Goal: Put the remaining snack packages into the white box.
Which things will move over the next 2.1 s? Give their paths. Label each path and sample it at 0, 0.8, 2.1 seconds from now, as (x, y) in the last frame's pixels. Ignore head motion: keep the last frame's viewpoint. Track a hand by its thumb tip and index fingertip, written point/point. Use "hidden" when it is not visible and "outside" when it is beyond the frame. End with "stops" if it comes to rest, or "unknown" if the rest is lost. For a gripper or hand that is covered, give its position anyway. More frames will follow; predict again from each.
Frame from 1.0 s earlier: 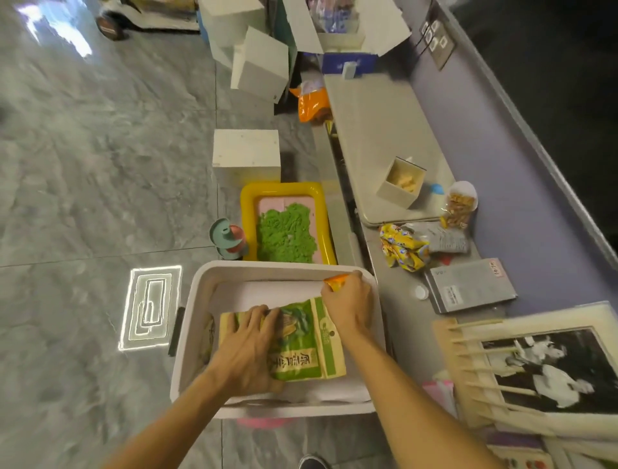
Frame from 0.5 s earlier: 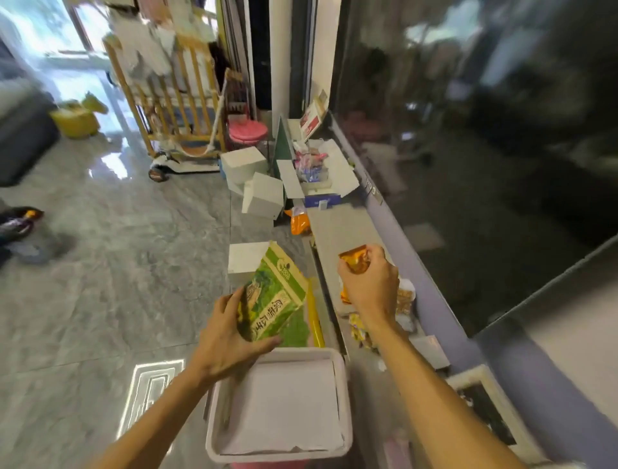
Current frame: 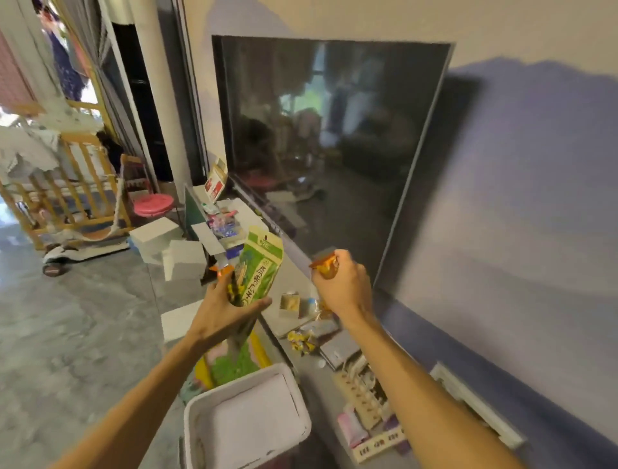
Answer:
green snack bag: (255, 276) outside outside
small orange snack packet: (326, 269) outside hidden
left hand: (269, 299)/(243, 273) outside outside
right hand: (314, 266)/(329, 261) outside outside

